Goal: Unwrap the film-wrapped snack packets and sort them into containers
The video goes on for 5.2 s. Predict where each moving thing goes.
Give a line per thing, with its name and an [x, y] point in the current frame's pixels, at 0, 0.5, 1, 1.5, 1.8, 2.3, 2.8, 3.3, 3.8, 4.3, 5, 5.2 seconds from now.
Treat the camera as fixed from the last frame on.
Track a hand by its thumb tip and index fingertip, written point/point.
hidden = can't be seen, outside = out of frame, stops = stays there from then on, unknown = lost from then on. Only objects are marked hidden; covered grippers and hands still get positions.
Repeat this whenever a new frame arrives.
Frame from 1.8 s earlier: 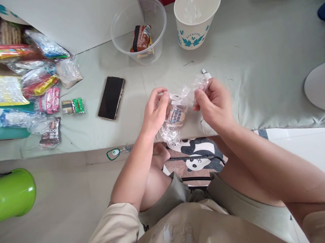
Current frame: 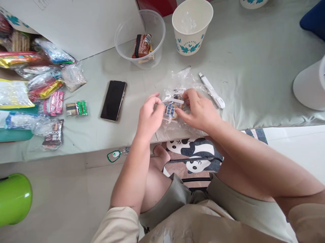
white and brown biscuit packets: [173, 106] [181, 107] [185, 116] [225, 70] [150, 40] stops
clear plastic film: [184, 95] [168, 90] [157, 107] [158, 124] [155, 125] [158, 131] [165, 123] [166, 124] [177, 127] [176, 113] [181, 106] [179, 115]
left hand: [163, 106]/[161, 109] [145, 96]/[149, 103] [125, 102]/[125, 104] [120, 103]/[118, 104] [123, 101]/[122, 105] [128, 102]/[126, 105] [125, 100]/[123, 98] [130, 87]/[132, 96] [158, 102]/[153, 91] [137, 97]/[137, 100] [144, 98]/[139, 99] [143, 99]/[137, 99]
right hand: [176, 110]/[179, 99] [174, 112]/[178, 85] [177, 116]/[175, 100] [181, 58]/[175, 59] [136, 21]/[142, 3] [174, 127]/[168, 103] [198, 107]/[190, 93] [200, 111]/[189, 100] [172, 96]/[174, 97] [202, 75]/[201, 85] [220, 88]/[213, 90] [213, 97]/[212, 88]

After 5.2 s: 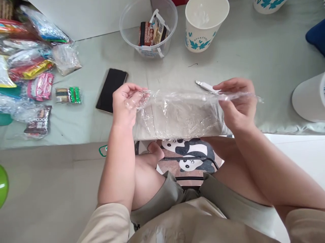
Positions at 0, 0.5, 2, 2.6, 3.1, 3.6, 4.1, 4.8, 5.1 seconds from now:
clear plastic film: [183, 113] [178, 109] [176, 116] [183, 110] [182, 110] [179, 112] [175, 115] [185, 119] [185, 117]
left hand: [146, 92]/[139, 92] [141, 74]/[134, 87] unknown
right hand: [220, 98]/[221, 88] [207, 89]/[210, 81] [223, 85]/[228, 88] [223, 86]/[227, 90] [223, 103]/[224, 106] [212, 120]/[217, 121] [212, 123]/[216, 122] [228, 117]/[226, 116] [227, 118]/[225, 117]

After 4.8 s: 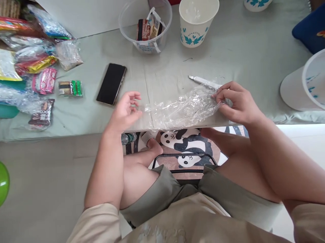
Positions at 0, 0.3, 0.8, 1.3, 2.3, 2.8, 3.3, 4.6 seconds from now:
clear plastic film: [180, 110] [180, 108] [177, 107] [168, 110] [170, 96] [172, 93] [173, 98] [178, 93]
left hand: [141, 113]/[140, 98] [149, 100]/[150, 99] [147, 96]/[142, 90] [150, 98]/[145, 98] [161, 98]/[162, 93] [164, 102]/[155, 80] unknown
right hand: [220, 106]/[217, 106] [219, 108]/[217, 107] [220, 107]/[211, 107] [181, 108]/[178, 91] [181, 94]/[179, 87] [186, 92]/[190, 69] [181, 101]/[195, 60] [187, 82]/[191, 85]

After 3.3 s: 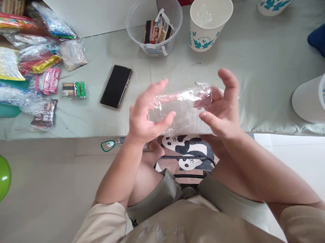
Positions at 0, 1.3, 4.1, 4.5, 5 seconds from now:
clear plastic film: [182, 107] [186, 100] [187, 95] [183, 98] [182, 102]
right hand: [190, 111]/[208, 69] [197, 90]/[200, 92] [196, 95]/[198, 96] [192, 99]/[195, 99] [195, 98]/[194, 98]

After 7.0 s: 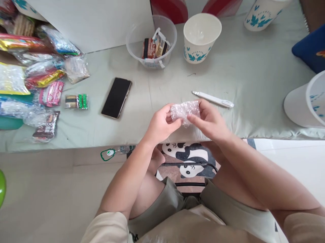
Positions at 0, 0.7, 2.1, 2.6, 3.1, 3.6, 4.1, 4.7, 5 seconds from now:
clear plastic film: [185, 111] [200, 25] [217, 25] hidden hidden hidden hidden hidden hidden
pale biscuit packets with blue print: [77, 69] [77, 69] [77, 69] [77, 69] [77, 69] [77, 74] [101, 80] [173, 101] [175, 99]
clear plastic film: [77, 69] [77, 69] [77, 69] [77, 69] [77, 69] [77, 74] [101, 80] [173, 101] [175, 99]
white utility knife: [213, 99] [213, 99] [213, 99] [213, 99] [213, 99] hidden hidden [209, 98] [206, 99]
white paper cup with teal leaves: [201, 38] [201, 38] [215, 34] [212, 42] [204, 40] stops
left hand: [186, 121]/[182, 109] [181, 107]/[179, 107] [177, 106]/[177, 107] [176, 105]/[176, 107] [113, 95]/[115, 99] [75, 105]/[77, 111] [102, 97]/[102, 100] [172, 96]/[166, 95] [170, 90]/[169, 92]
right hand: [185, 115]/[189, 112] [209, 18]/[206, 7] [223, 30]/[227, 17] [196, 37]/[200, 39] [130, 24]/[128, 21] [83, 85]/[71, 73] [108, 96]/[95, 71] [209, 102]/[211, 96] [201, 100]/[199, 104]

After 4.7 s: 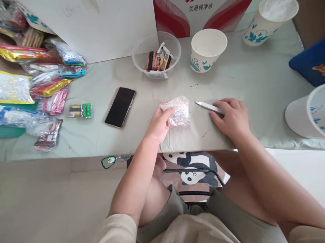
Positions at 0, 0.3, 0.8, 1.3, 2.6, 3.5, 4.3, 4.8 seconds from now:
pale biscuit packets with blue print: [178, 112] [180, 110] [173, 103] [175, 106] [186, 125] [184, 116] [184, 113] [182, 125]
clear plastic film: [178, 112] [180, 110] [173, 103] [175, 106] [192, 126] [201, 122] [187, 114] [184, 110]
white utility knife: [212, 108] [211, 110] [191, 124] [209, 110] [208, 114] stops
left hand: [177, 108]/[171, 106] [176, 102]/[173, 102] [165, 98]/[169, 98] [172, 107]/[169, 96] [180, 107]/[179, 114] [172, 117]/[171, 119] [168, 122]/[167, 118] [154, 98]/[150, 103]
right hand: [212, 111]/[214, 105] [205, 111]/[203, 114] [186, 125]/[188, 134] [198, 115]/[200, 107] [206, 115]/[202, 117] [216, 105]/[216, 109] [201, 125]/[199, 123] [217, 90]/[214, 91]

